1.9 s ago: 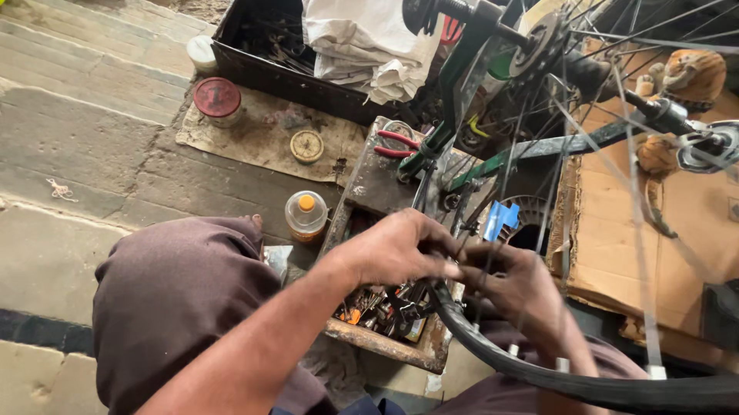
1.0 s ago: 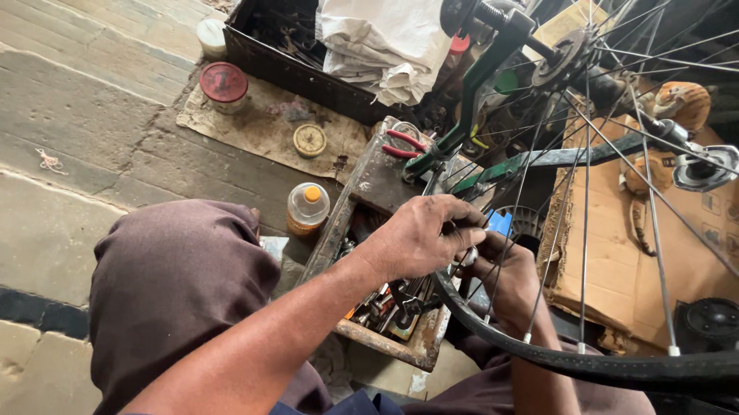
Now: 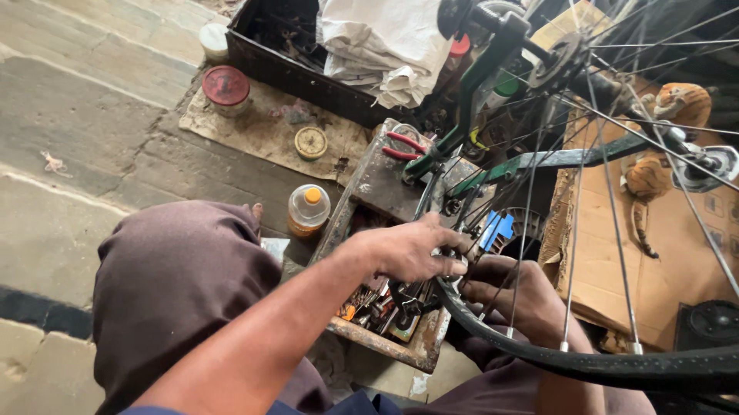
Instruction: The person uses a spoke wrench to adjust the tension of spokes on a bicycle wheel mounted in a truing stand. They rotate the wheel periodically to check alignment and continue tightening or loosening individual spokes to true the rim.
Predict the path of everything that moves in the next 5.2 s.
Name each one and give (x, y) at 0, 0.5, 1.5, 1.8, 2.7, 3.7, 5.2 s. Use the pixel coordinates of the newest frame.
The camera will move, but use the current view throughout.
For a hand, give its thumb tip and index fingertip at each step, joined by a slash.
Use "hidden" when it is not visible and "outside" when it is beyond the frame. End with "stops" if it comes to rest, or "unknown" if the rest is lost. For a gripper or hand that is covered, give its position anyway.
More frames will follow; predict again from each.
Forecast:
spoked bicycle wheel with black rim: (591, 110) (589, 102) (578, 108) stops
round metal spoke wrench: (460, 285) (492, 256) hidden hidden (447, 270) hidden hidden
left hand: (467, 270)/(471, 250) (470, 216)/(458, 201) (469, 247)/(456, 238) (463, 259)/(464, 258) (464, 268)/(437, 254) (469, 243)/(455, 229) (476, 248)/(448, 233)
right hand: (467, 288)/(464, 281) (485, 255)/(482, 243) (448, 276)/(447, 260) (439, 278)/(443, 270) (447, 278)/(449, 267) (447, 270)/(453, 244) (451, 258)/(450, 250)

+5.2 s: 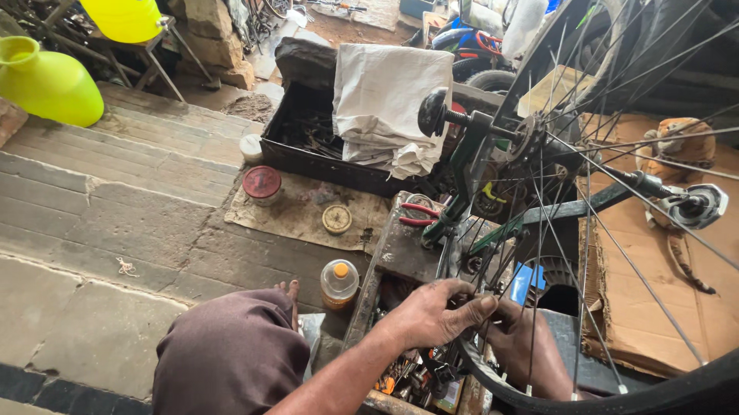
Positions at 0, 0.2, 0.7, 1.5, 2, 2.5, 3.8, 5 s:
left hand: (494, 307)/(471, 293) (483, 304)/(463, 287) (483, 307)/(477, 282) (489, 307)/(472, 287) (491, 314)/(467, 296) (489, 307)/(463, 304) (500, 336)/(472, 312) (496, 307)/(468, 288)
right hand: (479, 318)/(477, 310) (477, 317)/(473, 307) (465, 310)/(457, 294) (478, 312)/(480, 304) (476, 320)/(472, 305) (476, 326)/(474, 315) (481, 353)/(475, 330) (473, 315)/(475, 303)

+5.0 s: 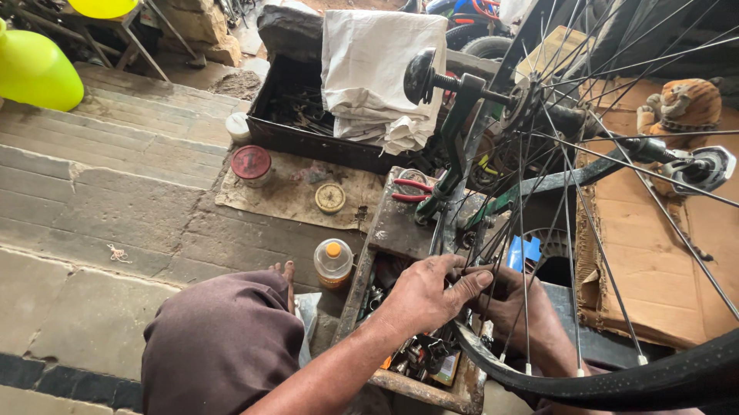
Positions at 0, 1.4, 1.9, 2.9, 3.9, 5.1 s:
left hand: (488, 280)/(461, 262) (483, 296)/(457, 287) (480, 305)/(459, 276) (486, 294)/(448, 287) (480, 277)/(467, 255) (485, 286)/(469, 258)
right hand: (466, 289)/(468, 277) (473, 314)/(464, 272) (465, 294)/(470, 277) (473, 311)/(474, 305) (474, 291)/(478, 279) (470, 287)/(462, 268)

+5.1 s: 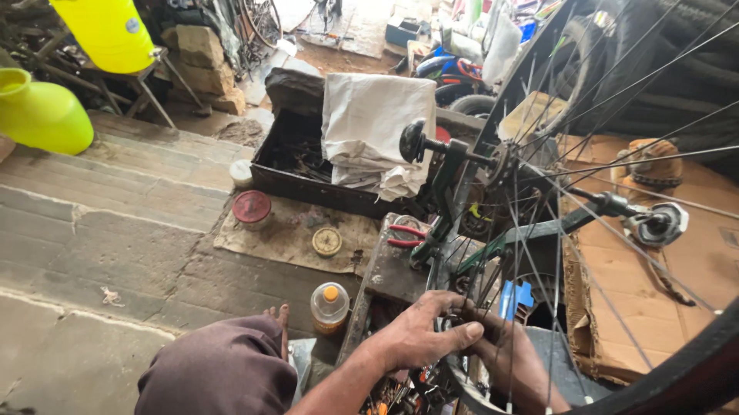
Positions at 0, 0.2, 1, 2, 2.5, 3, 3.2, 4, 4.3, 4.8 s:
spoked bicycle wheel with black rim: (537, 187) (533, 184) (532, 185) (534, 184) (534, 183) (534, 185) (535, 185) (534, 182) (525, 177) (549, 183)
left hand: (477, 332)/(461, 304) (476, 331)/(458, 303) (465, 341)/(459, 317) (481, 315)/(474, 310) (483, 315)/(473, 311) (487, 318)/(471, 310) (485, 316)/(466, 306) (488, 319)/(465, 316) (486, 320)/(465, 321) (479, 321)/(477, 299)
right hand: (463, 332)/(456, 313) (462, 332)/(456, 315) (467, 336)/(468, 323) (474, 359)/(488, 355) (478, 355)/(485, 347) (468, 357)/(477, 349) (466, 355)/(478, 350) (465, 349)/(468, 321) (447, 347)/(434, 273) (496, 356)/(489, 337)

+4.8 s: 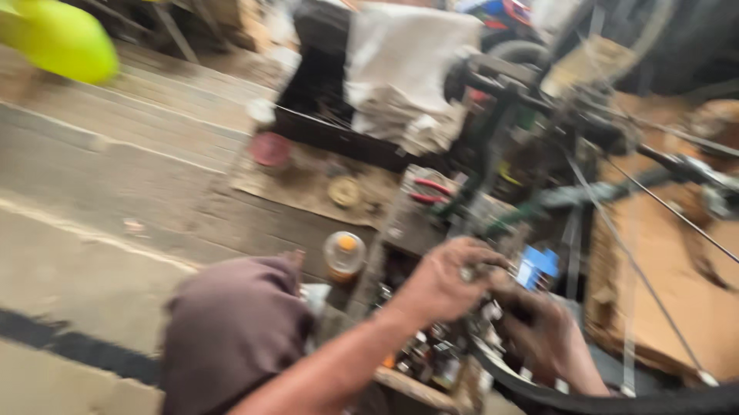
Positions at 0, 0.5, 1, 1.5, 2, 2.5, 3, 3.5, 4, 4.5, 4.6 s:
round metal spoke wrench: (487, 300) (493, 299) hidden hidden hidden (504, 280) (488, 292) (498, 287) (507, 283) (489, 299) (485, 302)
left hand: (498, 283)/(498, 260) (507, 283)/(502, 260) (497, 274)/(481, 275) (500, 309)/(485, 290) (508, 322)/(478, 295) (493, 263)/(482, 249) (488, 268)/(476, 269) (491, 304)/(487, 284) (504, 266)/(494, 254) (502, 278)/(496, 259) (503, 274)/(491, 258)
right hand: (508, 318)/(503, 299) (491, 297)/(488, 270) (487, 306)/(488, 294) (496, 332)/(487, 280) (497, 320)/(492, 291) (510, 291)/(510, 275) (491, 302)/(490, 282) (497, 311)/(498, 311) (513, 292)/(508, 285) (489, 293)/(487, 275) (493, 306)/(488, 289)

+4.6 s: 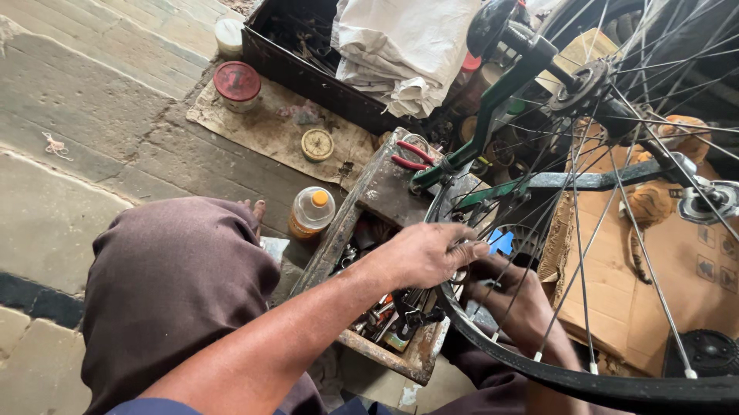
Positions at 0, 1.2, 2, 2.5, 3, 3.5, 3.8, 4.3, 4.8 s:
spoked bicycle wheel with black rim: (610, 127) (611, 127) (611, 124) (611, 125) (612, 125) (611, 127) (603, 126) (596, 129) (596, 143)
round metal spoke wrench: (458, 276) (460, 277) (467, 282) (514, 265) (462, 270) (459, 266) hidden hidden hidden
left hand: (488, 251)/(474, 234) (479, 233)/(456, 233) (478, 242)/(479, 236) (474, 245)/(473, 234) (482, 249)/(474, 239) (470, 266)/(462, 257) (469, 274)/(453, 255) (471, 279)/(452, 258) (462, 283)/(468, 283)
right hand: (466, 280)/(462, 263) (468, 288)/(462, 278) (470, 294)/(474, 277) (512, 279)/(509, 269) (458, 270)/(462, 253) (463, 271)/(470, 249) (468, 290)/(467, 242) (456, 288)/(456, 252) (459, 304)/(453, 273)

